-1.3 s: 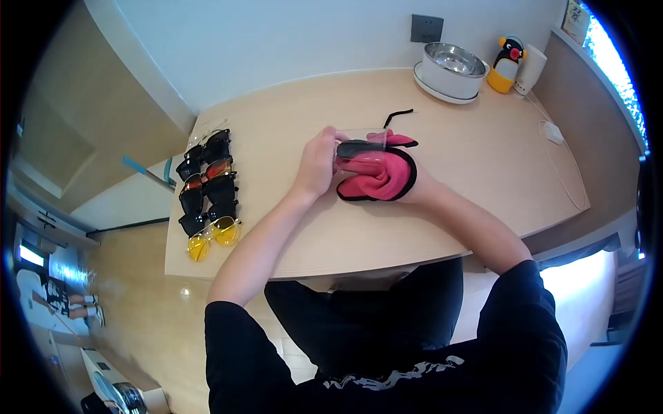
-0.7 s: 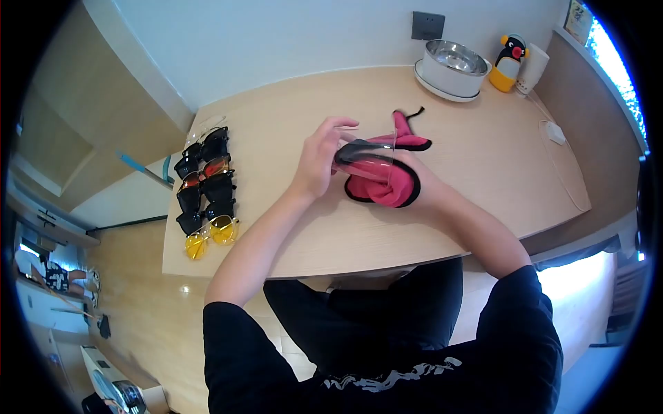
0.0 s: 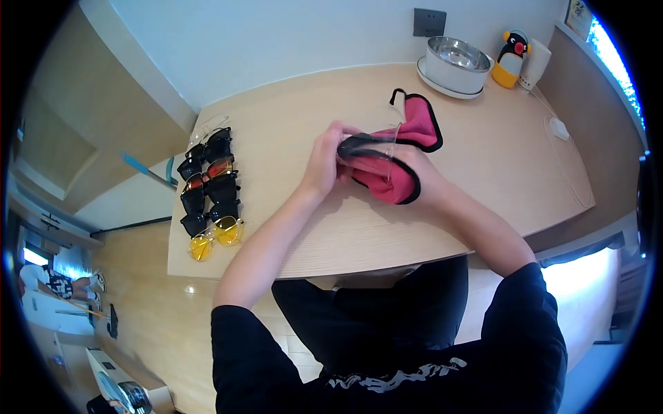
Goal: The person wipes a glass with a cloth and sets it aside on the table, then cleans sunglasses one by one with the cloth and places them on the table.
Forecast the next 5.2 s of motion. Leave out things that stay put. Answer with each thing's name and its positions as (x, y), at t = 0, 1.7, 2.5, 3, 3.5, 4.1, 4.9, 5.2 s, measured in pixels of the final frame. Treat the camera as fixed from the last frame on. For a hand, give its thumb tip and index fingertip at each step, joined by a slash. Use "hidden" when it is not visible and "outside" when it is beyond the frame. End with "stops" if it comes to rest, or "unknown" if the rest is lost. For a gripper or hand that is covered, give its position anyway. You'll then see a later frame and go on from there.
clear drinking glass: (367, 150) (367, 147) (343, 120) (360, 156) (388, 166) (381, 159) (376, 162) (370, 159)
pink and grey cleaning cloth: (394, 166) (382, 169) (399, 155) (397, 182) (425, 160) (419, 170) (405, 170) (405, 168)
left hand: (348, 134)/(362, 141) (353, 132)/(351, 124) (362, 133)/(330, 99) (380, 152)/(361, 120) (395, 186)/(383, 161) (397, 175)/(373, 121) (380, 164)/(374, 125) (367, 147)/(366, 118)
right hand: (372, 191)/(354, 155) (372, 168)/(358, 155) (371, 169)/(375, 114) (378, 175)/(378, 133) (394, 167)/(385, 129) (385, 183)/(384, 124) (381, 176)/(389, 124) (378, 168)/(389, 118)

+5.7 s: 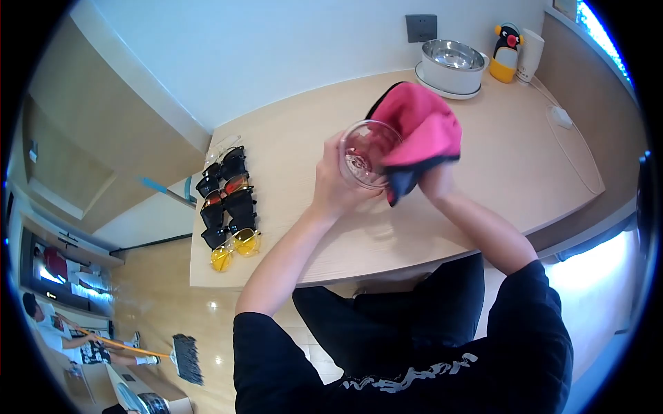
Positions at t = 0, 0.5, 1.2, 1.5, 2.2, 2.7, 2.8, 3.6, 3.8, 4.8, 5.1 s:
clear drinking glass: (368, 155) (380, 164) (378, 166) (375, 157) (375, 165) (377, 163) (379, 171) (376, 152) (379, 160) (323, 126) (349, 127)
pink and grey cleaning cloth: (420, 132) (406, 162) (404, 168) (400, 158) (398, 172) (397, 169) (401, 168) (400, 172) (402, 184) (411, 147) (387, 161)
left hand: (382, 170)/(354, 131) (392, 176)/(379, 139) (357, 162)/(358, 140) (352, 144)/(360, 144) (352, 150)/(354, 143) (353, 154)/(357, 141) (352, 143)/(363, 147) (366, 157)/(360, 137) (379, 182)/(352, 131) (313, 130)/(329, 116) (355, 140)/(352, 117)
right hand: (398, 144)/(394, 121) (394, 152)/(390, 142) (391, 156)/(390, 143) (394, 149)/(389, 140) (383, 163)/(379, 157) (388, 158)/(384, 150) (392, 157)/(390, 146) (389, 152)/(383, 146) (389, 157)/(381, 149) (383, 157)/(389, 128) (365, 178)/(365, 142)

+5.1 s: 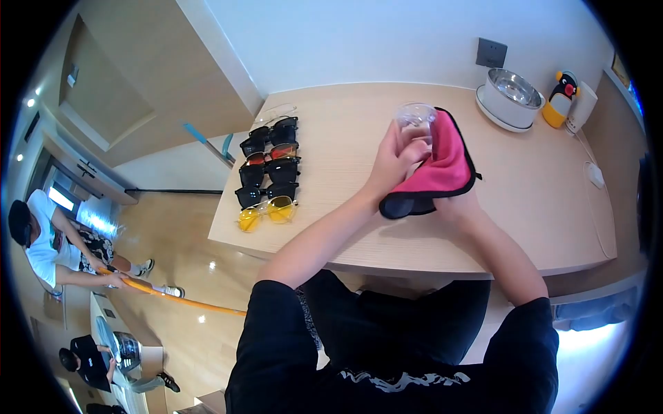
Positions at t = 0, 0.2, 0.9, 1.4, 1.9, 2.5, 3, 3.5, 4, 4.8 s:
clear drinking glass: (416, 126) (429, 141) (438, 149) (430, 154) (411, 131) (444, 155) (424, 140) (442, 168) (431, 173) (429, 168)
pink and grey cleaning cloth: (441, 168) (450, 174) (442, 170) (438, 170) (424, 165) (467, 184) (465, 154) (434, 176) (438, 181) (444, 172)
left hand: (421, 139)/(419, 118) (432, 161)/(430, 127) (428, 165)/(429, 137) (431, 171)/(429, 132) (386, 121)/(425, 130) (435, 181)/(430, 128) (383, 116)/(408, 123) (417, 148)/(420, 132) (415, 145)/(420, 139) (407, 138)/(419, 145)
right hand: (419, 177)/(426, 144) (431, 167)/(429, 150) (436, 169)/(441, 145) (445, 156)/(442, 148) (434, 154)/(443, 122) (445, 173)/(441, 169) (480, 131)/(476, 122) (432, 166)/(423, 154) (433, 177)/(436, 156) (438, 171)/(443, 157)

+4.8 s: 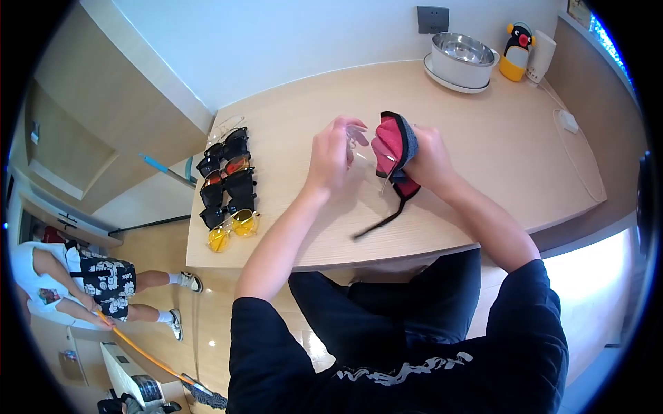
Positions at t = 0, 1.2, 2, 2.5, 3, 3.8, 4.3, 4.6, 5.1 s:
clear drinking glass: (371, 151) (365, 149) (380, 5) (522, 83) (517, 95) (509, 90) stops
pink and grey cleaning cloth: (395, 151) (389, 149) (410, 149) (406, 137) (418, 159) (427, 162) (428, 168) (401, 152) (402, 145)
yellow-lens sunglasses: (232, 229) (232, 229) (232, 229) (232, 229) (232, 229) (232, 229) (244, 234) (237, 230) (291, 136)
left hand: (345, 124)/(362, 129) (341, 121)/(358, 126) (404, 24)/outside (537, 104)/(514, 77) (521, 85)/(514, 84) (244, 175)/(244, 170) (231, 244)/(228, 238) (237, 236)/(229, 230) (291, 138)/(290, 136)
right hand: (389, 151)/(391, 135) (386, 146)/(385, 132) (410, 117)/(407, 118) (410, 123)/(409, 126) (418, 122)/(414, 121) (418, 128)/(417, 128) (415, 138)/(413, 136) (389, 126)/(389, 125) (396, 115)/(390, 112)

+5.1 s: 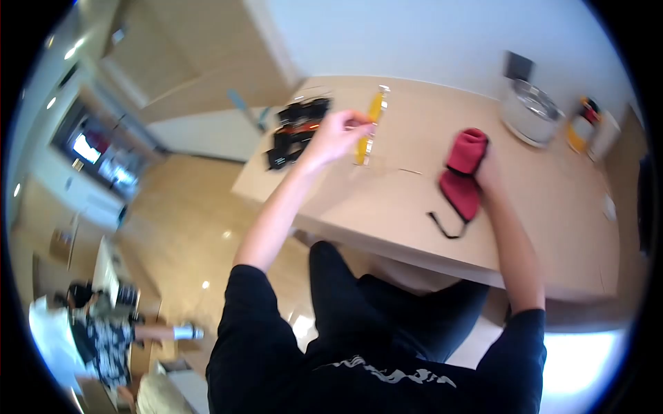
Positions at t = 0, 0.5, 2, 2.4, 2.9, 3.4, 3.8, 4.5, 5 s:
pink and grey cleaning cloth: (463, 174) (466, 164) (482, 164) (478, 167) (477, 165) (479, 163) (474, 167) (479, 171) (479, 173)
yellow-lens sunglasses: (371, 126) (450, 127) (485, 142) (480, 142) (482, 141) (475, 134) (477, 140) (484, 146) (484, 146)
left hand: (372, 129)/(371, 126) (447, 130)/(442, 127) (461, 154)/(458, 150) (465, 162)/(467, 162) (462, 156)/(462, 165) (461, 145)/(461, 159) (462, 150)/(464, 162) (467, 160)/(467, 165) (465, 159)/(465, 161)
right hand: (468, 145)/(464, 140) (478, 146)/(484, 136) (486, 147)/(478, 139) (481, 145)/(469, 140) (482, 148)/(474, 142) (484, 147)/(478, 137) (481, 148)/(474, 141) (485, 152)/(475, 146) (478, 153)/(473, 146)

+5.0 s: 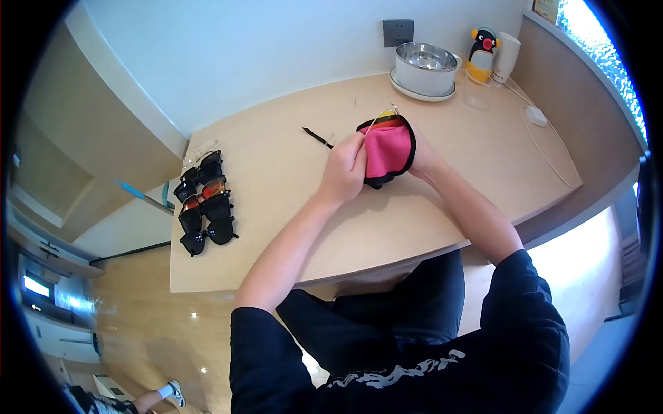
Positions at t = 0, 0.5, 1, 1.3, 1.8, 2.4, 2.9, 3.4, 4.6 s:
pink and grey cleaning cloth: (387, 150) (384, 144) (381, 149) (371, 157) (368, 163) (371, 159) (375, 158) (367, 165) (384, 146)
yellow-lens sunglasses: (381, 122) (377, 114) (368, 117) (348, 111) (359, 115) (349, 112) (351, 111) (343, 113) (258, 109)
left hand: (367, 144)/(369, 146) (368, 131)/(376, 140) (360, 132)/(370, 139) (344, 121)/(358, 121) (356, 125)/(371, 122) (353, 122)/(367, 127) (351, 124)/(366, 127) (333, 115)/(351, 115) (251, 108)/(256, 107)
right hand: (378, 132)/(370, 128) (378, 124)/(370, 120) (377, 129)/(368, 122) (367, 149)/(361, 140) (368, 147)/(360, 140) (369, 144)/(361, 132) (375, 136)/(366, 131) (366, 154)/(361, 147) (407, 129)/(397, 114)

